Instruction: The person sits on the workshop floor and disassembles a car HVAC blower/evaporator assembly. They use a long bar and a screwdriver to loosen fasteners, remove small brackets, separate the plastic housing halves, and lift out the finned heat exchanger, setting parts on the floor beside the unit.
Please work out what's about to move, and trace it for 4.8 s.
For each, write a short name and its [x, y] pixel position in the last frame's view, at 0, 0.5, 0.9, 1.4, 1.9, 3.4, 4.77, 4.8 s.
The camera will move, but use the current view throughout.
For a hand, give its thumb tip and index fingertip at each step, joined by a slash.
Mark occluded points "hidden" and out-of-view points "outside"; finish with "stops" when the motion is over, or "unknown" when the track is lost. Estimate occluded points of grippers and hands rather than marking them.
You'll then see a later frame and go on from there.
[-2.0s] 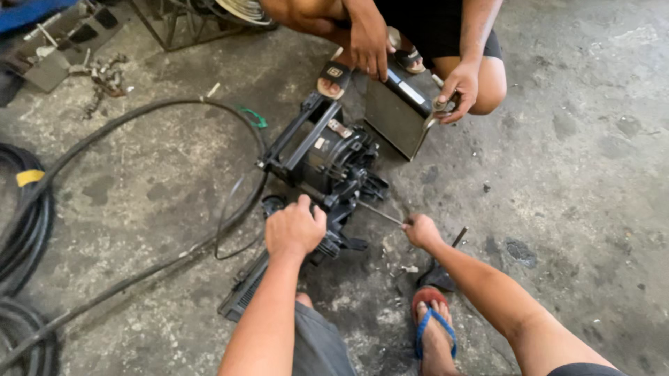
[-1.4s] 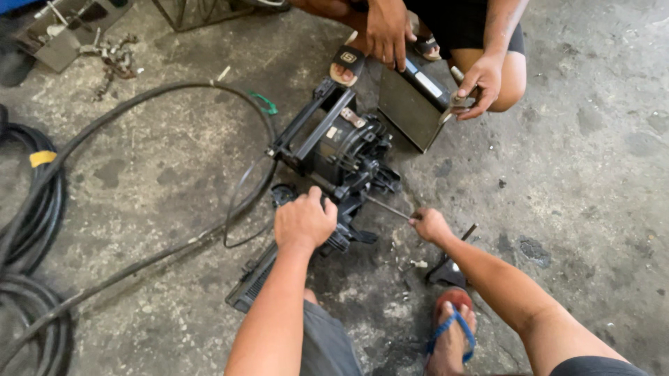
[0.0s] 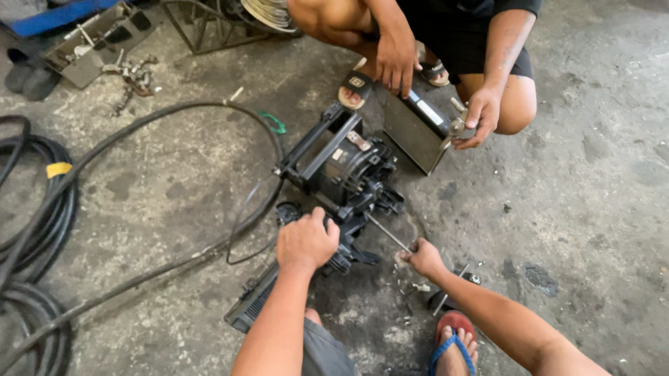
metal T-handle socket wrench: [408, 251] [406, 251] [406, 246] [400, 252] [422, 244] [433, 274] [407, 242] [407, 242]
right hand: [396, 252]/[412, 247] [395, 252]/[407, 249] [398, 244]/[404, 253] [390, 247]/[395, 252] [411, 244]/[413, 240] [427, 293]/[435, 285] [402, 237]/[407, 238] [401, 237]/[406, 238]

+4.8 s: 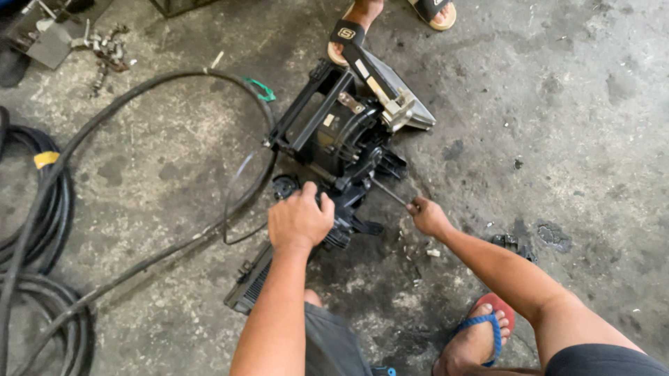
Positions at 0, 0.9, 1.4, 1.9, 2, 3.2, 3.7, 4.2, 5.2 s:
metal T-handle socket wrench: [411, 208] [413, 207] [404, 217] [402, 214] [398, 216] [397, 204] [396, 209] [399, 203] [396, 204]
right hand: [404, 203]/[410, 203] [405, 202]/[411, 200] [396, 215]/[405, 215] [393, 209]/[401, 218] [392, 209]/[398, 223] [388, 195]/[399, 204] [379, 195]/[391, 208] [383, 189]/[391, 201] [378, 185]/[387, 196]

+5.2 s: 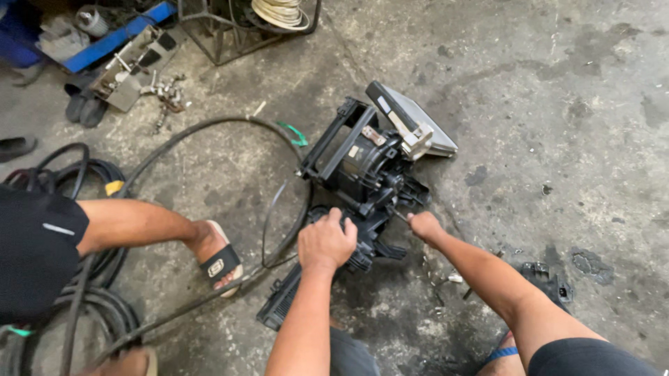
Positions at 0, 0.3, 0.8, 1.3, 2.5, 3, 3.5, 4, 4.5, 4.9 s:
metal T-handle socket wrench: [420, 229] [420, 228] [420, 226] [421, 226] [435, 233] [426, 234] [426, 233] [423, 231] [427, 235] [439, 227]
right hand: [402, 210]/[411, 221] [400, 208]/[407, 221] [398, 207]/[407, 222] [397, 207]/[407, 215] [396, 207]/[407, 207] [385, 201]/[398, 213] [389, 204]/[399, 213] [386, 204]/[396, 210] [384, 201]/[396, 217] [391, 203]/[397, 202]

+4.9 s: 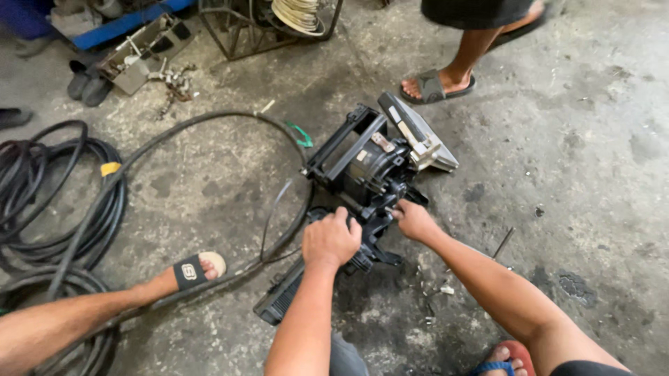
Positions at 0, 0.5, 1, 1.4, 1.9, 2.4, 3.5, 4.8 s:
metal T-handle socket wrench: [436, 237] [436, 224] [433, 217] [426, 231] [430, 217] [430, 220] stops
left hand: [354, 220]/[342, 221] [353, 219]/[340, 220] [353, 220]/[340, 221] [426, 272]/[418, 264] [474, 226]/[480, 228] [464, 231]/[471, 236] [450, 229]/[454, 233] [443, 221]/[450, 227]
right hand: [391, 210]/[397, 209] [392, 197]/[397, 194] [388, 191]/[391, 193] [383, 188]/[386, 195] [425, 184]/[431, 176] [475, 296]/[459, 286] [495, 280]/[486, 246] [511, 261]/[508, 270]

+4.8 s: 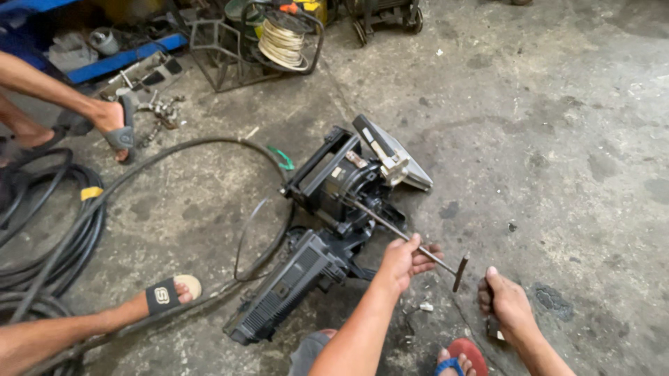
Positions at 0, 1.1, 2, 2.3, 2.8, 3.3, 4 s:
metal T-handle socket wrench: [403, 237] [431, 235] [437, 212] [441, 216] [441, 213] stops
left hand: [417, 234]/[424, 240] [332, 212]/[321, 211] stops
right hand: [485, 271]/[484, 282] [466, 265]/[462, 253] [473, 235]/[473, 225] [489, 230]/[499, 227] [481, 238]/[475, 244] [497, 228]/[493, 220] [489, 235]/[493, 226]

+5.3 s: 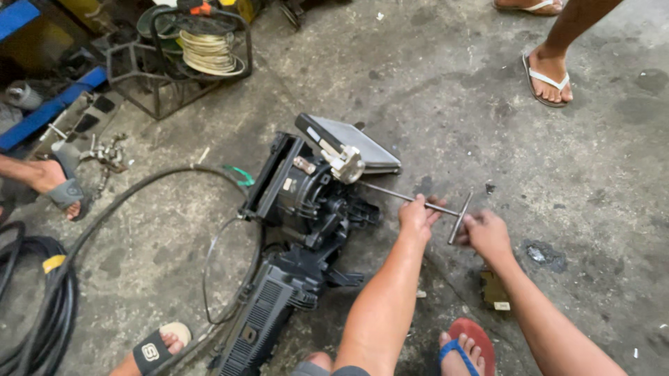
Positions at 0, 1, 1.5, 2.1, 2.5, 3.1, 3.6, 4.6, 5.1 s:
metal T-handle socket wrench: [410, 198] [407, 200] [408, 202] [413, 199] [415, 224] [397, 246] [388, 263] [473, 314] outside
left hand: [422, 186]/[425, 187] [417, 189]/[420, 190] [417, 191]/[420, 193] [308, 255]/[297, 247] [227, 296]/[222, 310] [224, 291]/[216, 303] [225, 291]/[218, 305] [219, 305]/[214, 302] [336, 318]/[335, 308]
right hand: [470, 211]/[470, 212] [455, 219]/[468, 215] [456, 231]/[458, 217] [457, 209]/[459, 218] [460, 236]/[455, 232] [438, 255]/[434, 251] [419, 276]/[415, 269] [524, 324]/[535, 348] [591, 360]/[607, 344]

